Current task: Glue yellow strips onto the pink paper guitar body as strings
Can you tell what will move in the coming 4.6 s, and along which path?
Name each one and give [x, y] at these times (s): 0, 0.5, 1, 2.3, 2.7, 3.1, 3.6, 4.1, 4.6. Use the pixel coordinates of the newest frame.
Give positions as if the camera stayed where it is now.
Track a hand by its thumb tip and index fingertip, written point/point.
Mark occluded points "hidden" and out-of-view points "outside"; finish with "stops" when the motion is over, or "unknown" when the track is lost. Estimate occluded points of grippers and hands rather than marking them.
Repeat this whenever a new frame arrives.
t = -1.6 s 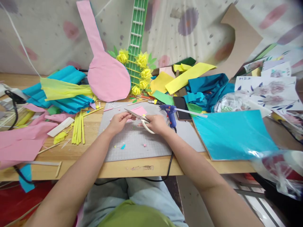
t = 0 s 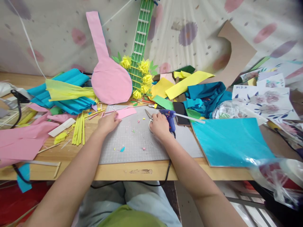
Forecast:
blue hot glue gun: [169, 116] [169, 116] [169, 116] [169, 116] [169, 116] [171, 112] [156, 121] [152, 122] [153, 122]
pink paper rectangle: [125, 113] [124, 112] [121, 125] [134, 120] stops
short thin wooden stick: hidden [119, 122] [119, 122] hidden [126, 119] [128, 117] [132, 120] stops
left hand: [122, 120]/[119, 117] [115, 116]/[114, 115] [106, 113]/[104, 111] [119, 113]/[119, 113] [127, 113]/[128, 112] [128, 114]/[128, 113] [132, 118]/[131, 114] [133, 119]/[132, 115] [135, 120]/[134, 117]
right hand: [153, 121]/[152, 117] [123, 124]/[123, 116] [128, 123]/[126, 122] [146, 114]/[147, 118] [169, 126]/[178, 127] [165, 116]/[165, 115] [151, 126]/[152, 125] stops

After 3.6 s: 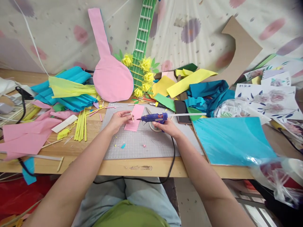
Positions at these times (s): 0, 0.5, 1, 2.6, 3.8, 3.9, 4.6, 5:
blue hot glue gun: [156, 119] [153, 120] [153, 119] [168, 111] [170, 113] stops
pink paper rectangle: [135, 117] [135, 117] [135, 117] [135, 117] [135, 117] [134, 118] [132, 107] [137, 114]
short thin wooden stick: [133, 118] [133, 118] [134, 118] [131, 119] [144, 117] [147, 115] [151, 109] [143, 112]
left hand: [133, 116]/[132, 112] [133, 116]/[133, 113] [135, 117]/[135, 115] [134, 117]/[132, 112] [129, 111]/[129, 106] [133, 113]/[130, 107] [134, 107]/[132, 105] [132, 111]/[131, 108]
right hand: [152, 123]/[153, 123] [150, 125]/[152, 126] [150, 124]/[152, 125] [163, 115]/[168, 113] [147, 118]/[147, 119] [150, 115]/[151, 117] [153, 111]/[153, 112] [146, 114]/[146, 116]

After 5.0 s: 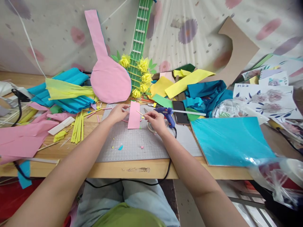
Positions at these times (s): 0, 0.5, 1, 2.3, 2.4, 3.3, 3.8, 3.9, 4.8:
short thin wooden stick: [141, 113] [133, 117] [136, 121] [135, 125] [135, 126] [134, 126] [133, 126] [133, 126] hidden
left hand: [130, 112]/[129, 109] [119, 117]/[121, 117] [131, 127]/[132, 127] [131, 125]/[132, 125] [130, 125]/[132, 126] [130, 125]/[130, 125] [130, 124]/[130, 125] [129, 124]/[130, 125] [135, 123]/[132, 124]
right hand: [144, 115]/[144, 117] [137, 119]/[137, 120] [141, 120]/[141, 122] [139, 124]/[139, 125] [139, 124]/[139, 125] [137, 126]/[137, 126] stops

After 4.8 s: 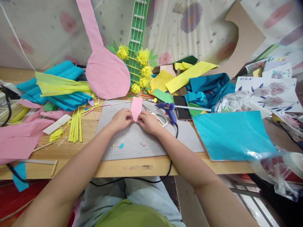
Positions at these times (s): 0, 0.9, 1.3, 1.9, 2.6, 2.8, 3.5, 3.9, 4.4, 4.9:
left hand: [135, 120]/[132, 121] [133, 120]/[130, 120] [134, 119]/[130, 119] [134, 120]/[133, 121] [134, 120]/[133, 121] [134, 120]/[133, 121] [134, 119]/[131, 119] [134, 118]/[132, 117] [133, 123]/[139, 120] [133, 124]/[139, 121]
right hand: [137, 121]/[138, 121] [137, 122]/[139, 122] [139, 120]/[139, 121] [139, 119]/[138, 120] [136, 121]/[137, 121] [137, 121]/[137, 121] [137, 120]/[137, 120] [137, 120]/[139, 120] [137, 120]/[139, 120] [141, 115]/[140, 116]

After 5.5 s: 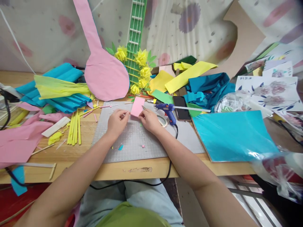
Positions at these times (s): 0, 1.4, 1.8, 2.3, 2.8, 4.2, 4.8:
pink paper rectangle: [137, 107] [141, 101] [142, 100] [141, 102] [138, 103] [126, 103] [134, 109]
left hand: [130, 114]/[132, 113] [131, 110]/[130, 111] [132, 111]/[130, 111] [131, 110]/[130, 110] [131, 111]/[128, 111] [123, 107]/[122, 109] [128, 112]/[126, 112]
right hand: [139, 117]/[139, 117] [138, 110]/[147, 110] [138, 109]/[148, 109] [137, 110]/[146, 111] [136, 111]/[144, 108] [143, 123]/[144, 119] [162, 109]/[165, 111]

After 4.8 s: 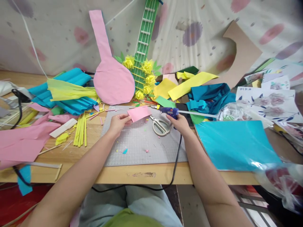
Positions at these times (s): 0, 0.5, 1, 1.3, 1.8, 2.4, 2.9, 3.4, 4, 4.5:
blue hot glue gun: [171, 113] [153, 118] [151, 119] [151, 119] [153, 117] [170, 108] [171, 113] [171, 114] stops
pink paper rectangle: [139, 113] [136, 112] [137, 112] [139, 112] [141, 118] [141, 114] [128, 108] [127, 109] [134, 111] [135, 112]
left hand: [133, 116]/[132, 116] [132, 115]/[131, 114] [134, 116]/[132, 115] [134, 116]/[134, 116] [139, 119]/[137, 119] [136, 117]/[135, 115] [126, 110]/[123, 112] [127, 111]/[126, 111] [134, 115]/[132, 115] [136, 116]/[135, 116]
right hand: [166, 115]/[168, 117] [149, 123]/[150, 123] [148, 124]/[149, 123] [147, 124]/[148, 122] [148, 121]/[150, 120] [163, 110]/[163, 117] [166, 115]/[168, 118] [168, 122]/[176, 122] [132, 118]/[134, 116] [135, 118]/[137, 120]

